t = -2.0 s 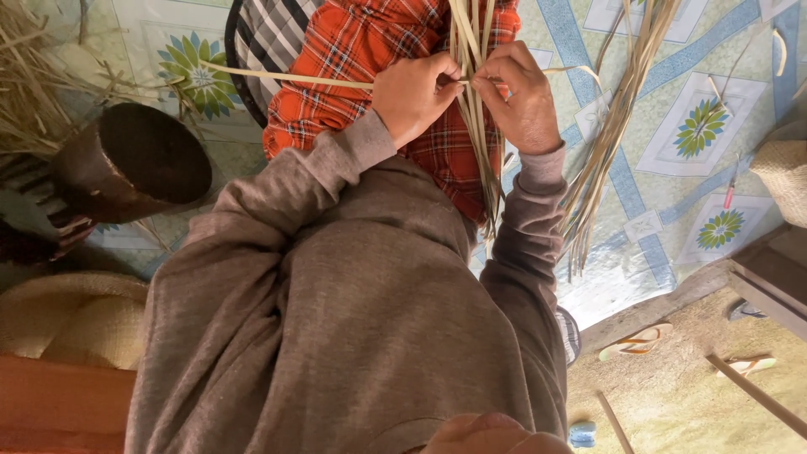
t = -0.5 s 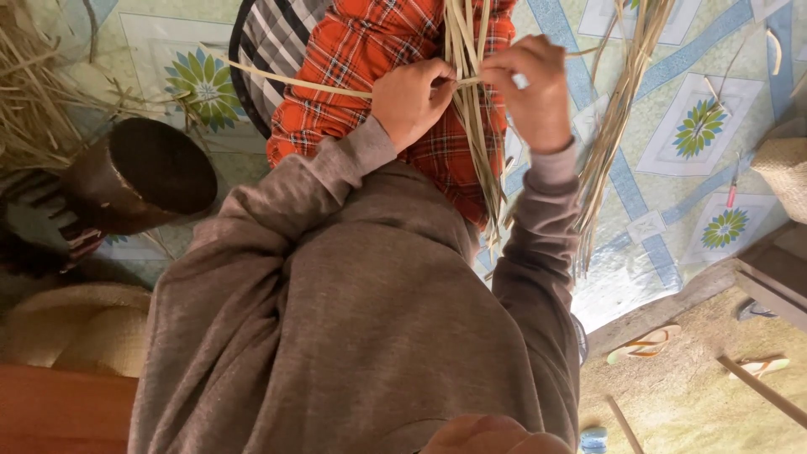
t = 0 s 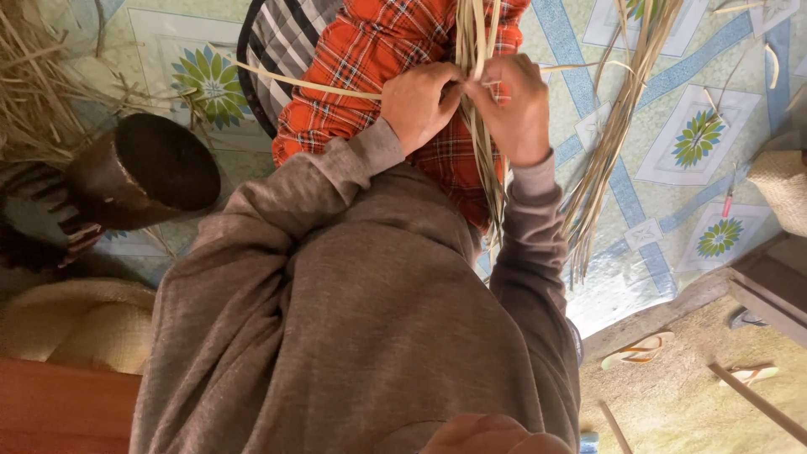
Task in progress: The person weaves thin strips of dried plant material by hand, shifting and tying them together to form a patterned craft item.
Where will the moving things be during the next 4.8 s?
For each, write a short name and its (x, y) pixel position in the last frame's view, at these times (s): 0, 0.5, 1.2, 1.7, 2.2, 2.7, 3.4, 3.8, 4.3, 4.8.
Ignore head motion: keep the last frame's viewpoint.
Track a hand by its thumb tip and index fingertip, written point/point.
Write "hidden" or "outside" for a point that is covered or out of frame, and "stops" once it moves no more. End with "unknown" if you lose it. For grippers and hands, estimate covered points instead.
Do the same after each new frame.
left hand: (457, 85)/(455, 82) (454, 85)/(457, 83) (464, 86)/(461, 82) (465, 85)/(465, 79) (462, 86)/(461, 83) (463, 86)/(461, 82) (466, 89)/(460, 86) (468, 88)/(463, 88) (473, 90)/(459, 91) (477, 90)/(460, 91)
right hand: (467, 83)/(478, 83) (461, 116)/(463, 113) (480, 104)/(486, 96) (473, 106)/(483, 102) (478, 78)/(477, 62) (476, 59)/(478, 57) (479, 117)/(482, 107) (471, 120)/(479, 113) (474, 121)/(485, 113) (486, 92)/(488, 91)

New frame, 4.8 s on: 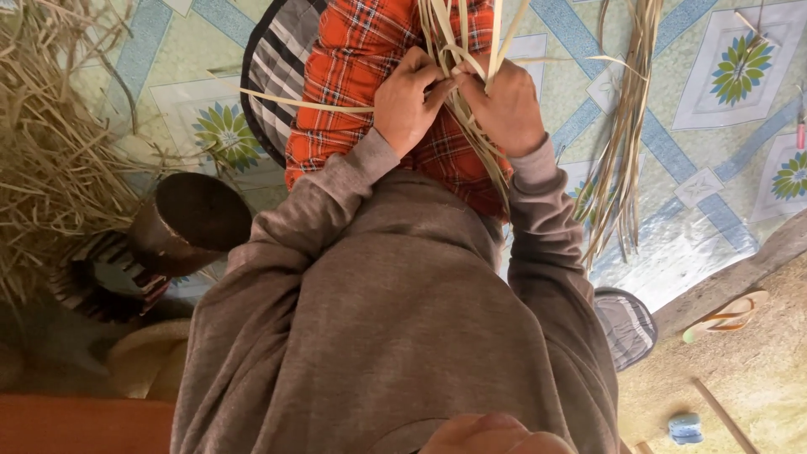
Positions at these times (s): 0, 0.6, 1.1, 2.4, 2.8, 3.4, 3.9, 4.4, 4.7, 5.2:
bundle of partly woven dried plant strips: (454, 71) (461, 72) (463, 73) (461, 80) (460, 80) (457, 85) (456, 79) (458, 54) (460, 67) (470, 76)
left hand: (456, 80)/(440, 85) (454, 81)/(447, 73) (456, 82)/(446, 74) (458, 78)/(453, 73) (459, 86)/(452, 82) (450, 89)/(457, 82) (458, 77)/(458, 48) (457, 2)/outside outside outside
right hand: (463, 79)/(466, 78) (473, 42)/(493, 48) (470, 59)/(482, 65) (699, 99)/(661, 145) (475, 89)/(478, 80) (464, 88)/(473, 80) (458, 84)/(470, 78) (472, 83)/(475, 74) (474, 84)/(476, 76) (481, 90)/(484, 81)

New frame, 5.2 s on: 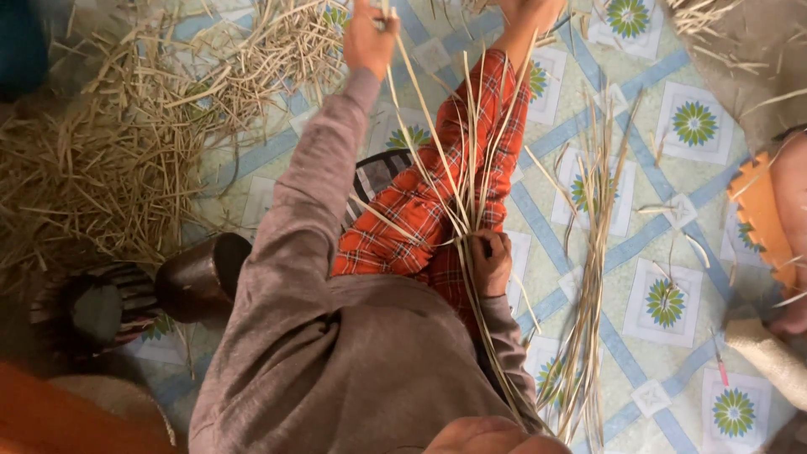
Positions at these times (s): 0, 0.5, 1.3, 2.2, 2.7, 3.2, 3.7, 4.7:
bundle of partly woven dried plant strips: (467, 230) (466, 225) (467, 223) (472, 225) (475, 220) (471, 220) (490, 214) (481, 210)
left hand: (396, 19)/(383, 13) (441, 153)/(437, 147) (472, 221)/(463, 215) (465, 216)/(465, 216) (461, 221)/(466, 219) (465, 222)/(465, 220) (471, 221)/(464, 221) (474, 216)/(466, 212)
right hand: (473, 240)/(476, 235) (474, 237)/(481, 222) (452, 250)/(466, 230) (475, 247)/(480, 227) (475, 238)/(480, 230) (472, 218)/(481, 229) (638, 211)/(609, 185) (474, 225)/(477, 226)

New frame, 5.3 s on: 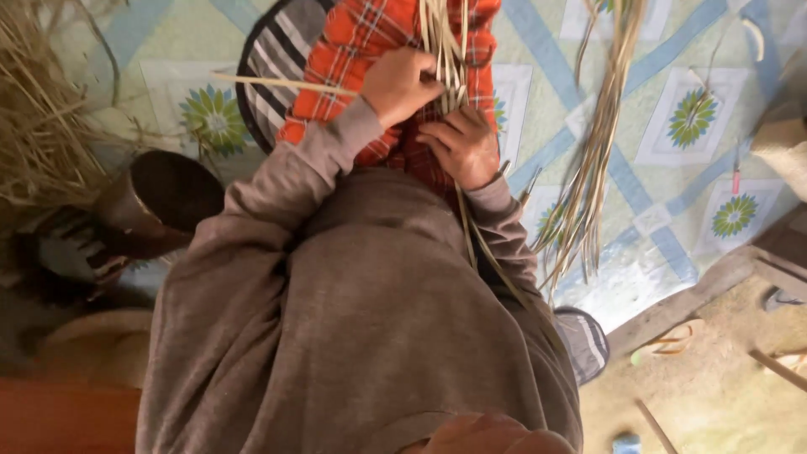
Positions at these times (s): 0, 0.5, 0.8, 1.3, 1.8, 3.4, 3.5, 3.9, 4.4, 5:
bundle of partly woven dried plant strips: (451, 96) (456, 91) (449, 90) (448, 94) (441, 92) (432, 97) stops
left hand: (437, 84)/(426, 81) (440, 99)/(438, 89) (437, 100)/(420, 97) (442, 92)/(426, 89) (435, 92)/(419, 94) unknown
right hand: (420, 133)/(424, 126) (436, 120)/(436, 110) (438, 126)/(438, 110) (460, 154)/(462, 140) (527, 247)/(506, 242) (426, 111)/(453, 92) (425, 106)/(454, 91) (424, 113)/(445, 105) (420, 134)/(445, 107) (442, 111)/(451, 97)

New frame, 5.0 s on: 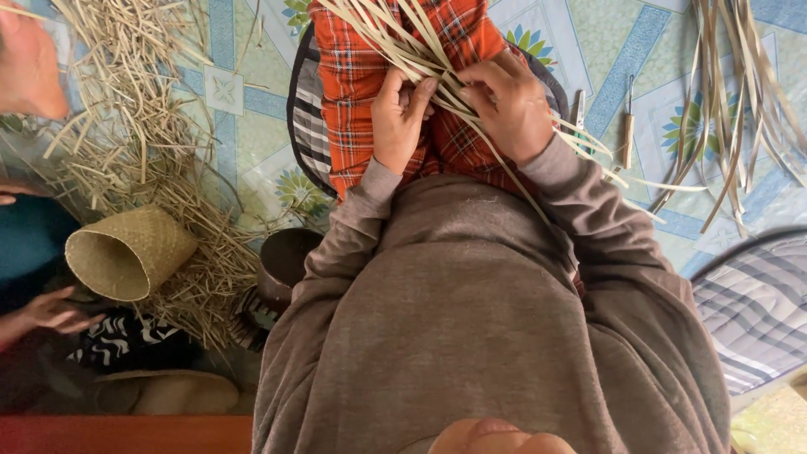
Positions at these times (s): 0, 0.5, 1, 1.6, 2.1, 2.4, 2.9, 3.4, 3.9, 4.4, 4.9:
bundle of partly woven dried plant strips: (448, 88) (454, 85) (442, 90) (441, 84) (435, 83) (433, 86) (415, 73) (439, 81) (455, 109) (467, 131) (474, 129)
left hand: (436, 83)/(428, 73) (430, 91)/(405, 70) (442, 62)/(438, 46) (419, 36)/(436, 67) (404, 42)/(422, 64) (403, 46)/(421, 67) (380, 35)/(406, 55) (459, 63)/(453, 62) (458, 117)/(468, 51) (470, 154)/(481, 124) (408, 87)/(413, 83)
right hand: (463, 93)/(461, 76) (455, 125)/(477, 98) (456, 121)/(471, 108) (469, 136)/(486, 138) (400, 194)/(388, 157) (391, 208)/(384, 172) (473, 216)/(448, 187) (434, 136)/(467, 24) (449, 126)/(453, 142) (458, 145)/(456, 169) (458, 142)/(470, 173)

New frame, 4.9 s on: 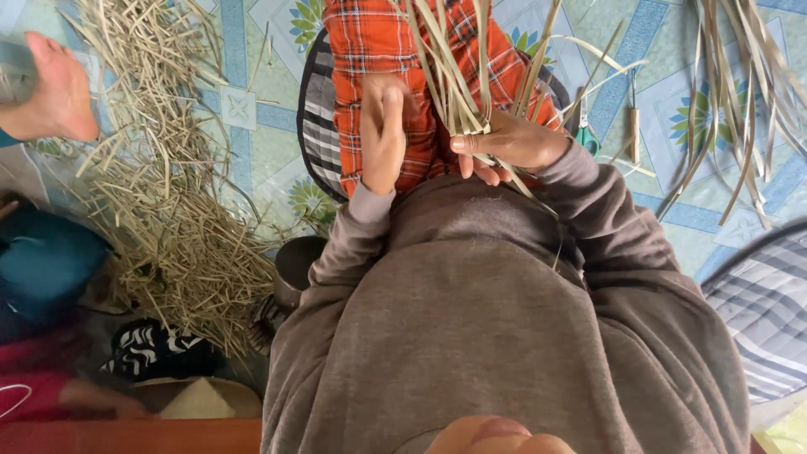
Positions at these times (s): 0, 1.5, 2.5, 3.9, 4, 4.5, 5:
bundle of partly woven dried plant strips: (470, 129) (456, 141) (443, 104) (439, 111) (440, 114) (455, 105) (399, 76)
left hand: (402, 90)/(408, 87) (473, 120)/(467, 130) (391, 49)/(418, 83) (407, 40)/(426, 81) (413, 45)/(423, 74) (446, 59)/(455, 68) (346, 43)/(381, 71)
right hand: (454, 142)/(470, 173) (447, 158)/(457, 190) (464, 169)/(474, 82) (443, 136)/(446, 140) (446, 139)/(452, 138) (460, 125)/(464, 137) (477, 145)/(484, 124)

